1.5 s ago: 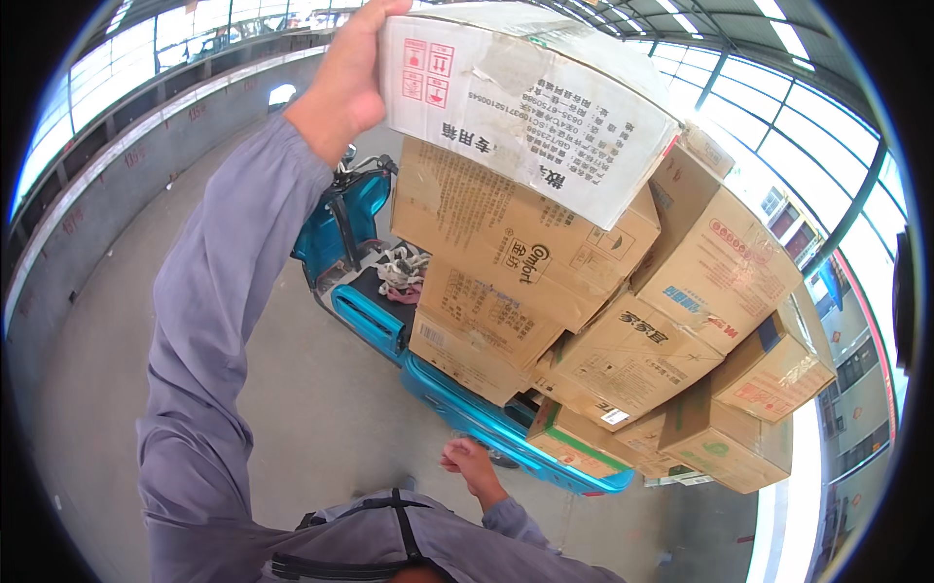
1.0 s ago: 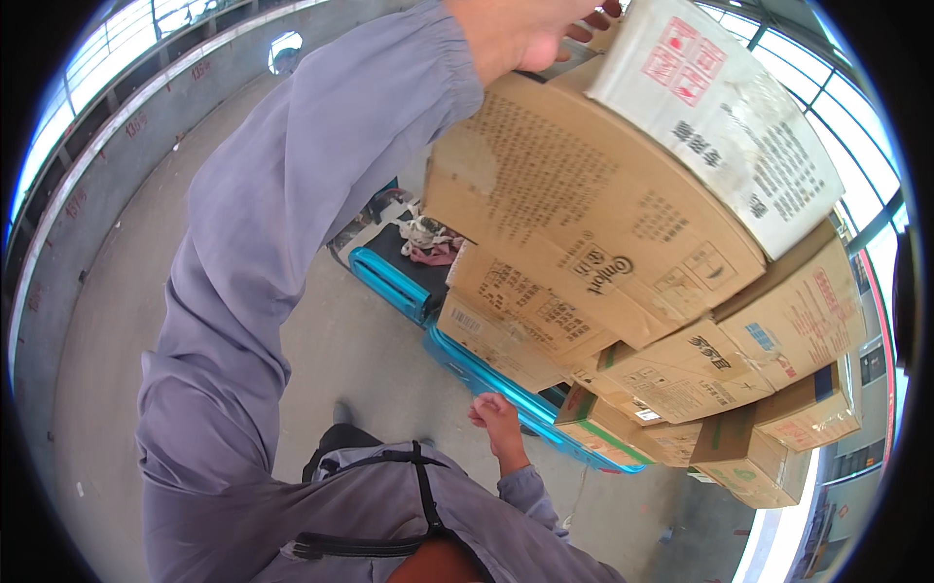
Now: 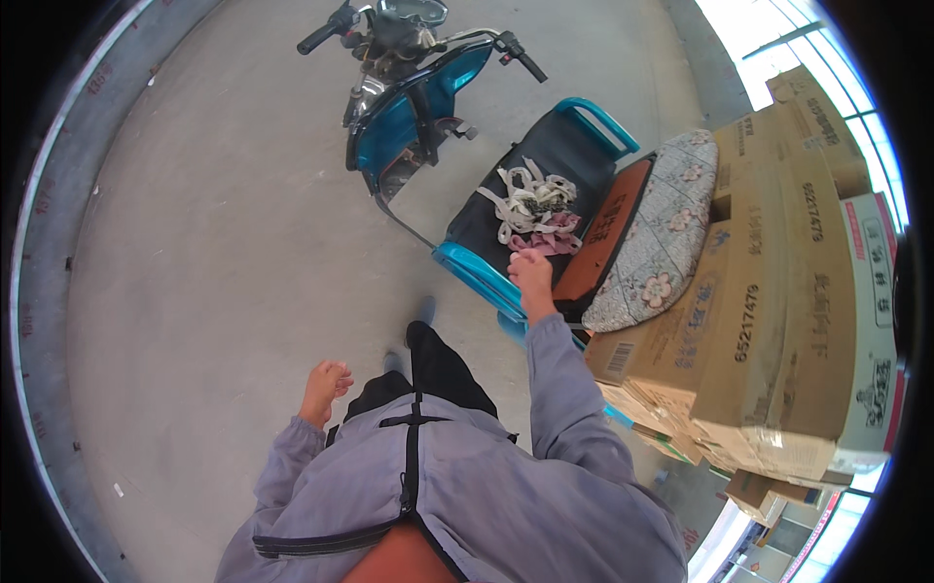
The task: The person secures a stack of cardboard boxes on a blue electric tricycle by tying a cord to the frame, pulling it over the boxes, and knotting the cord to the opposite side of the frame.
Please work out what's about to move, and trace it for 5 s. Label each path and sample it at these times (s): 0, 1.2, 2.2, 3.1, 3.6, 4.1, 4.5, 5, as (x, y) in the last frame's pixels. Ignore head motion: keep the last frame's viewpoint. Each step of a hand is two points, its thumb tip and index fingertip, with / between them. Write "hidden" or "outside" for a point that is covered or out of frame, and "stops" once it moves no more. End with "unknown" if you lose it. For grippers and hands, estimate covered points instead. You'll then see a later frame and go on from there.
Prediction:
black-and-white braided cord: hidden (437, 213) (368, 249) (434, 228) (371, 326) (415, 410) (503, 462) (622, 499)
long white fabric strap: (531, 200) (531, 200) (529, 198) (471, 159) (435, 450) (420, 558) (445, 581) outside
left hand: (342, 364)/(345, 367) (437, 226)/(448, 200) (376, 258)/(374, 261) (429, 241)/(443, 245) (350, 328)/(343, 323) (394, 417)/(388, 405) (486, 466)/(485, 465) (607, 507)/(609, 505)
right hand: (511, 256)/(512, 254) (449, 209)/(444, 203) (517, 211)/(512, 227) (498, 269)/(474, 250) outside outside outside outside

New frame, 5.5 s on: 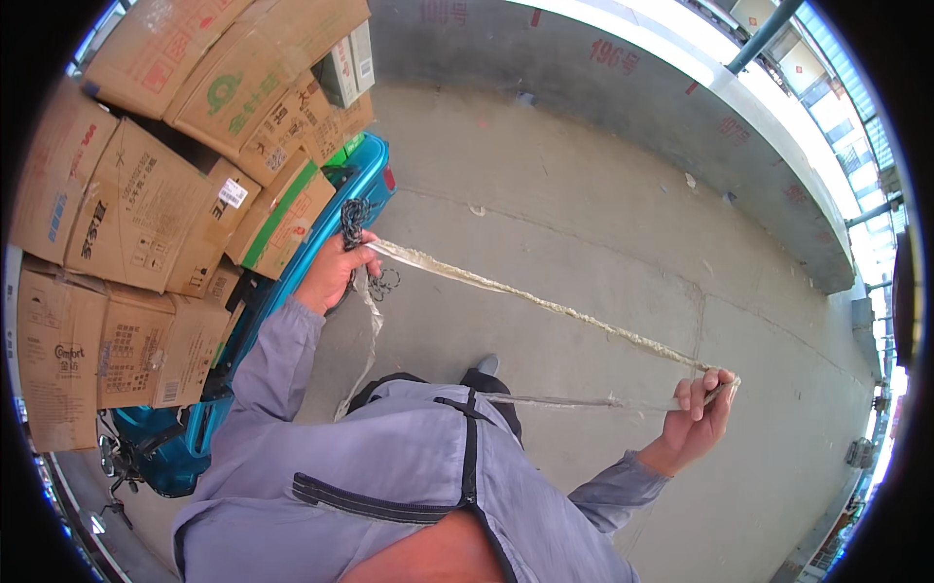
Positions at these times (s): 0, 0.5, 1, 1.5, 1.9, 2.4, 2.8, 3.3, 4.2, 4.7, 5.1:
black-and-white braided cord: (353, 226) (417, 180) (489, 75) (422, 28) (429, 40) (412, 16) (404, 0) outside (398, 1) stops
long white fabric strap: (540, 302) (548, 187) (520, 75) (494, 17) outside (418, 14) (416, 13) (427, 2) (412, 28) (398, 62) (394, 37)
left hand: (372, 250)/(374, 241) (422, 191)/(414, 187) (491, 81)/(488, 77) (437, 28)/(438, 30) (438, 37)/(438, 41) (415, 11)/(412, 12) outside outside (400, 13)/(395, 17) (364, 51)/(365, 54) (361, 29)/(361, 31)
right hand: (731, 390)/(728, 373) (640, 179)/(632, 186) (535, 71)/(531, 57) (502, 13)/(498, 16) outside (451, 11)/(448, 14) outside outside outside outside outside

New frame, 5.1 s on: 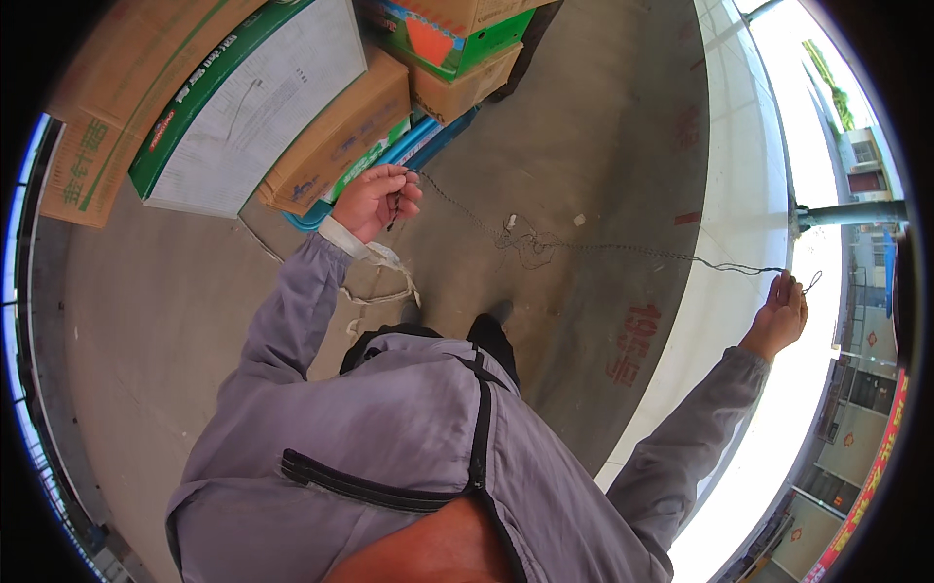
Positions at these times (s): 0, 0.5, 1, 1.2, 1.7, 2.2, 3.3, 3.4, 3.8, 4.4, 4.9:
black-and-white braided cord: (533, 245) (576, 228) (536, 160) (522, 133) (491, 115) (473, 110) (474, 132) (476, 132) (476, 128) (479, 125) (471, 127)
long white fabric strap: (347, 240) (475, 242) (481, 188) (473, 164) (447, 164) (439, 154) (452, 155) (453, 156) (453, 154) (462, 144) (451, 145)
left hand: (399, 176)/(408, 176) (544, 214)/(545, 215) (531, 153)/(531, 156) (505, 129)/(504, 132) (458, 130)/(456, 130) (453, 125)/(446, 120) (467, 134)/(467, 134) (467, 134)/(467, 134) (473, 137)/(472, 138) (472, 123)/(470, 123) (467, 127)/(464, 126)
right hand: (798, 284)/(793, 279) (612, 202)/(606, 183) (539, 163)/(535, 161) (537, 137)/(534, 137) (508, 117)/(505, 117) (484, 113)/(482, 113) (480, 133)/(477, 133) (481, 133)/(477, 134) (481, 134)/(483, 138) (483, 139)/(481, 143) (472, 127)/(475, 131)

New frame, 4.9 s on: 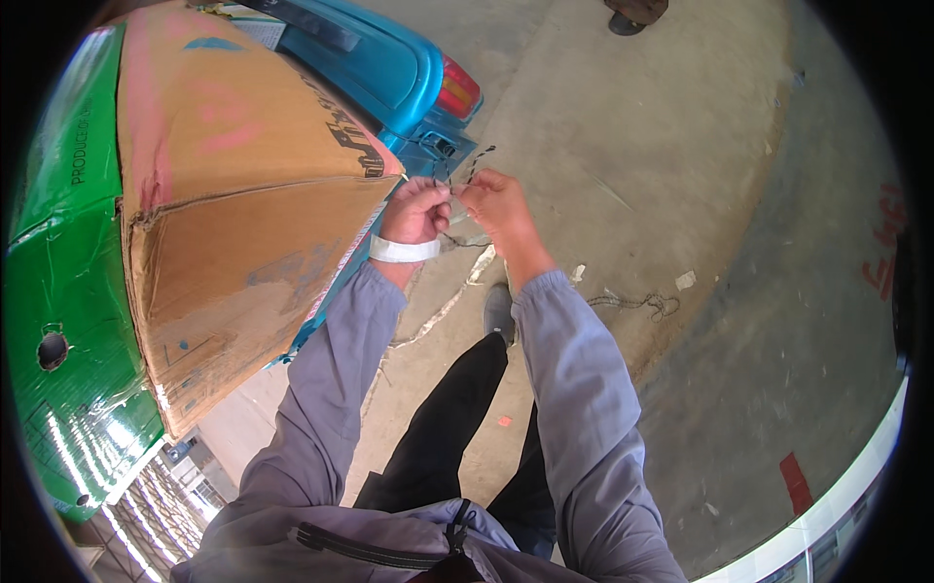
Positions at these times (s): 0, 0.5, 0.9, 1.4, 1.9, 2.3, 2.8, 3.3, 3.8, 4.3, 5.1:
black-and-white braided cord: (454, 187) (443, 176) (432, 181) (432, 182) (437, 177) (439, 180) (438, 178) (440, 192) (438, 186) (440, 185) (409, 239)
long white fabric strap: (404, 251) (397, 253) (396, 260) (396, 258) (395, 246) (387, 244) (386, 249) (399, 260) (403, 260) (400, 269) (359, 365)
left hand: (445, 189)/(438, 187) (435, 188)/(431, 182) (428, 191)/(429, 184) (430, 187)/(428, 182) (433, 184)/(432, 183) (439, 187)/(438, 186) (437, 187)/(439, 187) (436, 191)/(439, 191) (437, 189)/(441, 200) (429, 193)/(438, 208) (400, 274)/(414, 282)
right hand: (457, 187)/(463, 196) (459, 164)/(466, 172) (435, 174)/(435, 178) (442, 181)/(438, 182) (447, 185)/(444, 184) (454, 181)/(448, 178) (451, 180)/(450, 181) (454, 210)/(454, 209) (452, 212)/(453, 210) (454, 208)/(451, 213) (423, 155)/(411, 164)

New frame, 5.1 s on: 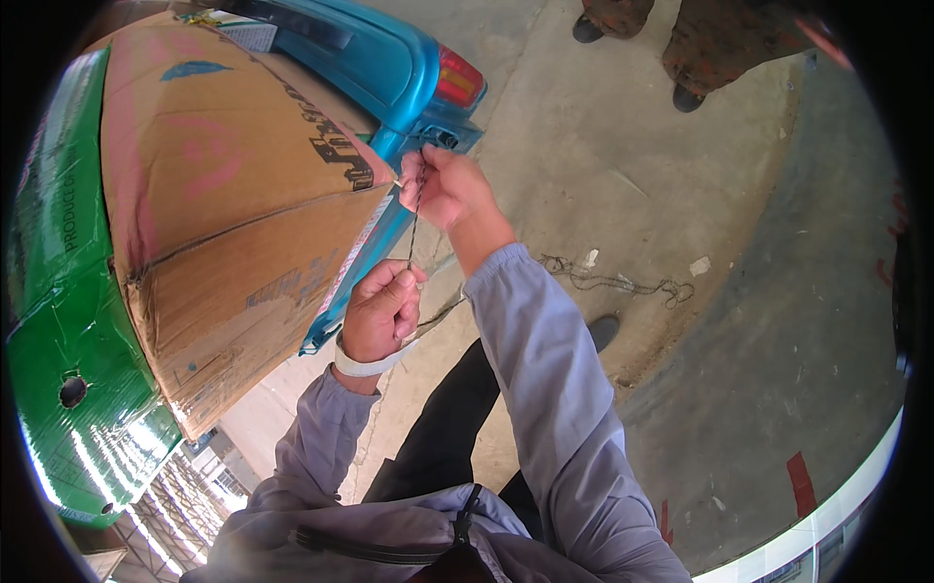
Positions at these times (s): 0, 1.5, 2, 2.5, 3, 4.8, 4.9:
black-and-white braided cord: (414, 233) (504, 260) (426, 54) hidden hidden hidden hidden
long white fabric strap: (368, 361) (353, 571) outside outside outside outside outside
left hand: (405, 270)/(420, 278) outside/(473, 571) outside (147, 558)/(169, 561) outside outside/(102, 545) outside/(104, 548)
right hand: (427, 146)/(414, 157) outside unknown

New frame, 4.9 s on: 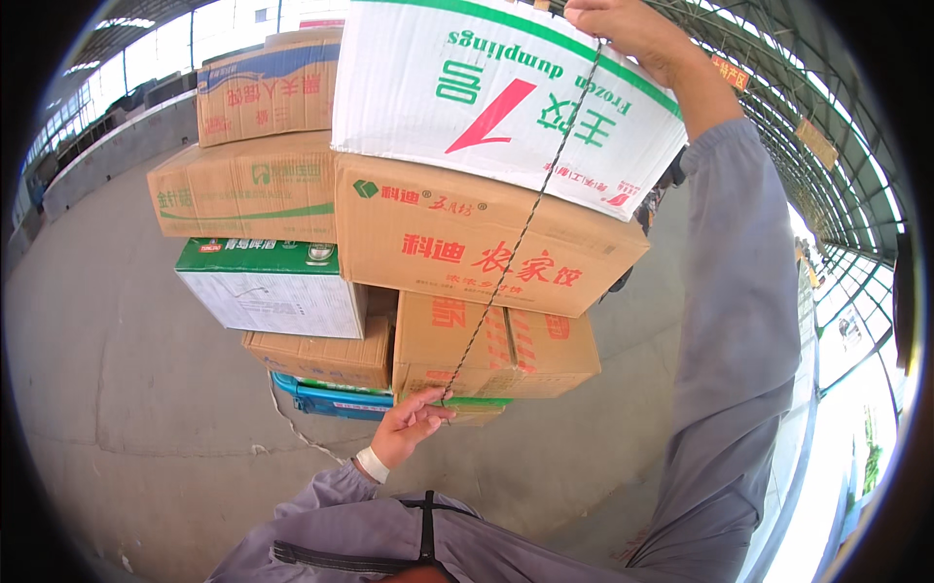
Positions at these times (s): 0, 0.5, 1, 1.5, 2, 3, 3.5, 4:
black-and-white braided cord: (525, 233) (500, 267) (483, 304) (467, 345) (475, 385) stops
long white fabric strap: (372, 465) (368, 467) (372, 472) (400, 462) (372, 492) (241, 442) (225, 420) (174, 394)
left hand: (435, 423)/(442, 391) (430, 418)/(435, 396) (422, 416)/(427, 398) (462, 419)/(464, 395) (426, 448)/(428, 436) (226, 416)/(227, 398) (209, 435)/(221, 414) (174, 416)/(171, 423)

